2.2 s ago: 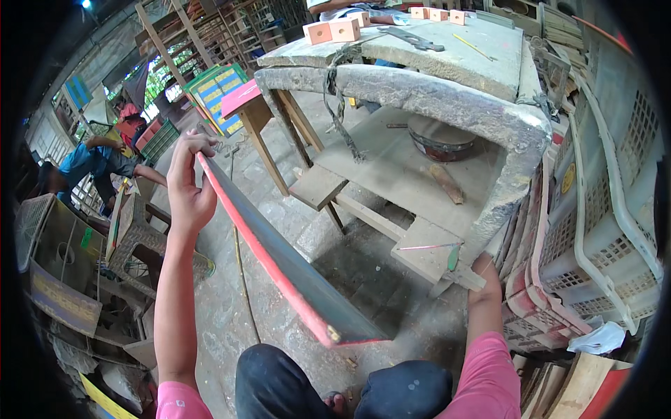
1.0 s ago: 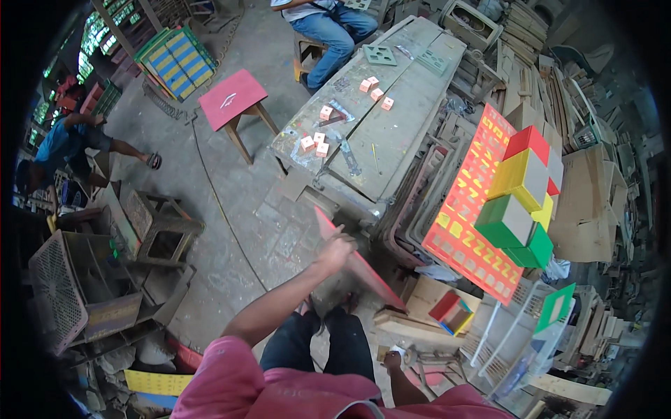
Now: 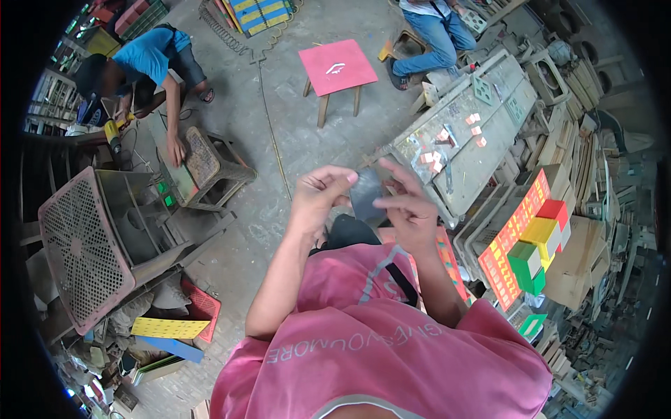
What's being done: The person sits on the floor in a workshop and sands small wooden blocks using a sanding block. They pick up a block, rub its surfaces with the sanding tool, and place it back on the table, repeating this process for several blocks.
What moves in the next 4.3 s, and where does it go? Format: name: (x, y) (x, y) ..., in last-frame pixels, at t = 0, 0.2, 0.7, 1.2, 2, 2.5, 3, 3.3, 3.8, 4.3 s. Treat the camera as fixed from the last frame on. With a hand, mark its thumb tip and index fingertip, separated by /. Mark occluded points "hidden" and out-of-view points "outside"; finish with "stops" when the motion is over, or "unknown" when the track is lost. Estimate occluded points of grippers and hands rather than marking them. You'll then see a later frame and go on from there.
dark square sandpaper sheet: (367, 194) (360, 135) (363, 54) (437, 145) (476, 157) (468, 160) (466, 169) (442, 188) (438, 192) (419, 183)
pink-topped wooden stool: (337, 67) (337, 67) (337, 67) (337, 67) (324, 90) (317, 74) (351, 87) (362, 101) hidden hidden
left hand: (353, 175)/(355, 177) (347, 126)/(349, 125) (343, 51)/(347, 55) (364, 56)/(362, 59) (357, 103)/(361, 104) (332, 77)/(334, 81) (358, 76)/(355, 80) (362, 80)/(358, 83) (381, 89)/(380, 91) (435, 164)/(442, 167)
right hand: (383, 205)/(375, 199) (372, 140)/(363, 134) (364, 73)/(361, 73) (429, 158)/(428, 168) (436, 129)/(431, 127) (460, 156)/(467, 168) (455, 169)/(466, 179) (431, 188)/(441, 196) (434, 198)/(434, 201) (414, 192)/(411, 194)

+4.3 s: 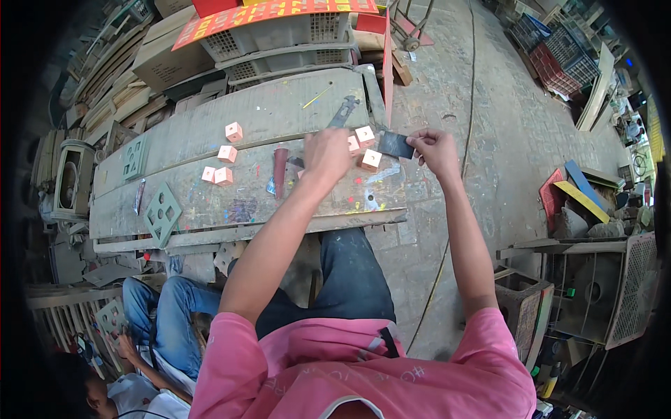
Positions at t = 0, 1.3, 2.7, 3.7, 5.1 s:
dark square sandpaper sheet: (395, 145) hidden (352, 190) stops
peach wooden cube with holes: hidden (302, 190) (201, 362) (239, 362) (258, 362)
peach wooden cube with holes: (352, 145) hidden (354, 187) stops
folded brown sandpaper strip: (298, 162) (298, 162) (307, 212) (290, 345) (274, 360)
left hand: (352, 152)/(344, 141) (265, 312)/(262, 297) (203, 378)/(191, 349) (264, 365)/(212, 344) (268, 357)/(253, 358)
right hand: (410, 140)/(413, 141) (300, 204)/(295, 172) (308, 230)/(306, 220) (272, 356)/(267, 343) (284, 363)/(285, 364)

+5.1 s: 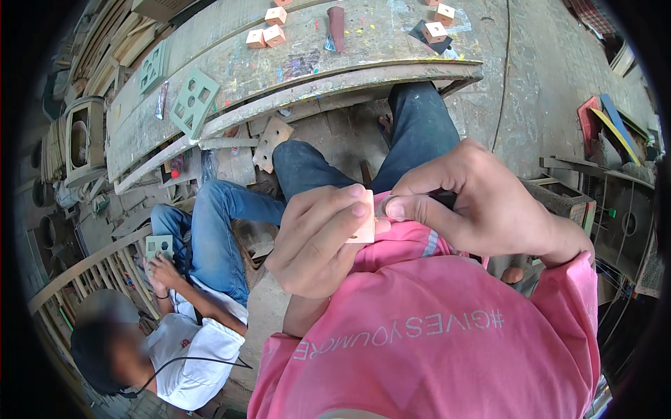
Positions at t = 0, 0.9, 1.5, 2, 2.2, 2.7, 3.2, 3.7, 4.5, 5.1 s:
peach wooden cube with holes: (360, 217) (354, 216) (361, 216) (355, 214) (356, 218) (366, 220) (381, 228) (391, 233) (366, 231) (375, 233)
folded brown sandpaper strip: (386, 207) (389, 205) (390, 207) (388, 204) (385, 205) (425, 220) (438, 179) (444, 212) (418, 229) (426, 226)
left hand: (367, 213)/(361, 201) (378, 217)/(347, 193) (372, 203)/(365, 205) (374, 209)/(339, 200) (375, 212)/(342, 196) (381, 258)/(369, 181) (332, 185)/(400, 207) (342, 174)/(419, 217) (397, 247)/(362, 219) (388, 230)/(377, 222)
right hand: (409, 204)/(405, 209) (410, 214)/(403, 198) (410, 205)/(403, 206) (411, 207)/(408, 199) (411, 213)/(410, 201) (410, 227)/(390, 210) (415, 206)/(416, 192) (408, 259)/(395, 198) (431, 241)/(418, 230) (428, 238)/(423, 204)

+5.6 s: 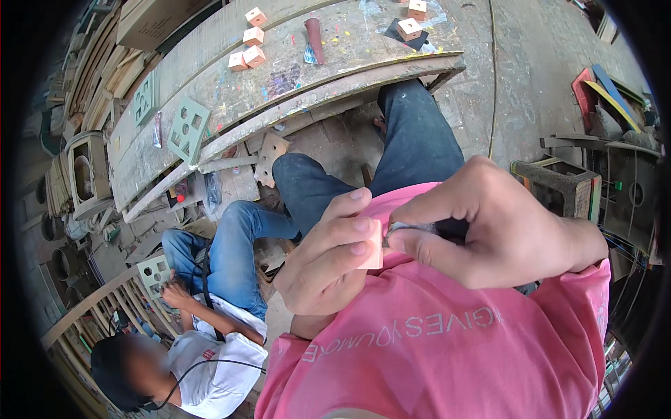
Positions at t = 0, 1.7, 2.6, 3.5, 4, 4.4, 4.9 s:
peach wooden cube with holes: (367, 244) (366, 254) (361, 224) (375, 221) (367, 223) stops
folded brown sandpaper strip: (414, 227) hidden (457, 187) (417, 218) (401, 215) (405, 211) (403, 218)
left hand: (386, 236)/(357, 239) (354, 258)/(378, 217) (357, 259)/(349, 186) (385, 239)/(354, 212) (381, 229)/(375, 227) stops
right hand: (423, 242)/(410, 238) (420, 245)/(423, 222) (443, 183)/(435, 187) (422, 225)/(415, 206) (435, 225)/(423, 201) (422, 222)/(423, 214) (433, 226)/(428, 200)

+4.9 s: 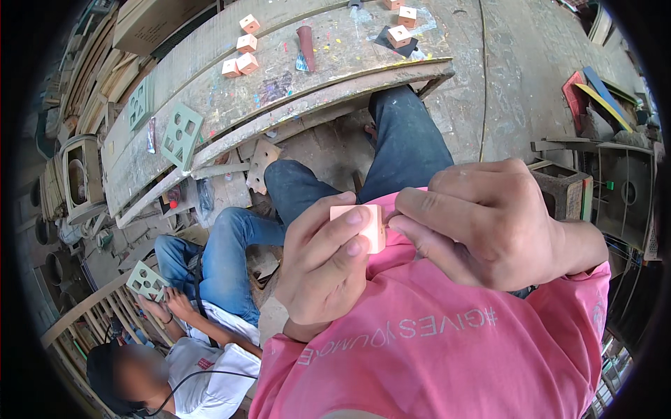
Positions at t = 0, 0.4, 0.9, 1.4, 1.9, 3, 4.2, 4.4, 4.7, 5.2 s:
peach wooden cube with holes: (359, 228) (363, 229) (355, 227) (367, 228) (367, 227) (365, 226) (377, 255) (378, 251) (379, 248) (386, 245)
folded brown sandpaper strip: (391, 220) (407, 207) (427, 189) (443, 162) (404, 237) (403, 237) (410, 257) (411, 250) (412, 248) (427, 242)
left hand: (367, 229)/(363, 233) (365, 231)/(376, 237) (368, 231)/(337, 234) (376, 246)/(336, 211) (374, 246)/(337, 206) (377, 238)/(354, 231) (385, 272)/(392, 282) (386, 264)/(390, 274) (386, 254)/(381, 256) (381, 246)/(375, 233)
right hand: (421, 227)/(415, 202) (427, 221)/(414, 206) (407, 240)/(410, 205) (401, 214)/(413, 170) (410, 261)/(394, 196) (417, 254)/(407, 222) (420, 273)/(438, 284) (426, 260)/(442, 273) (430, 254)/(438, 255) (429, 251)/(435, 246)

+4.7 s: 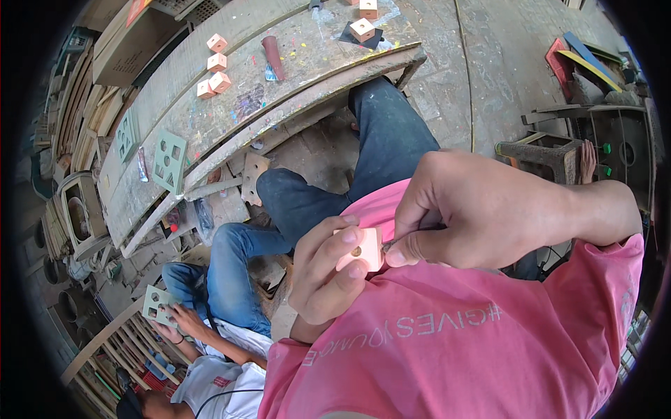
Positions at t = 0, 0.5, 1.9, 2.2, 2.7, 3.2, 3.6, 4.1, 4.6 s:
peach wooden cube with holes: (360, 249) (367, 245) (364, 244) (375, 246) (361, 253) (366, 245) (356, 232) (356, 236) (338, 233)
folded brown sandpaper strip: (392, 245) (407, 237) (390, 235) (396, 223) (406, 200) (413, 170) (434, 132) (402, 182) (401, 210)
left hand: (370, 254)/(359, 258) (364, 246)/(351, 235) (368, 247)/(348, 232) (371, 241)/(368, 243) (377, 252)/(336, 250) (376, 256)/(338, 221) (359, 260)/(340, 218) (350, 276)/(326, 223) (362, 265)/(307, 215)
right hand: (410, 249)/(422, 249) (410, 246)/(417, 240) (422, 241)/(417, 225) (433, 237)/(422, 230) (402, 240)/(409, 226) (374, 230)/(378, 171) (414, 147)/(413, 133) (414, 190)/(401, 188) (396, 222)/(391, 210)

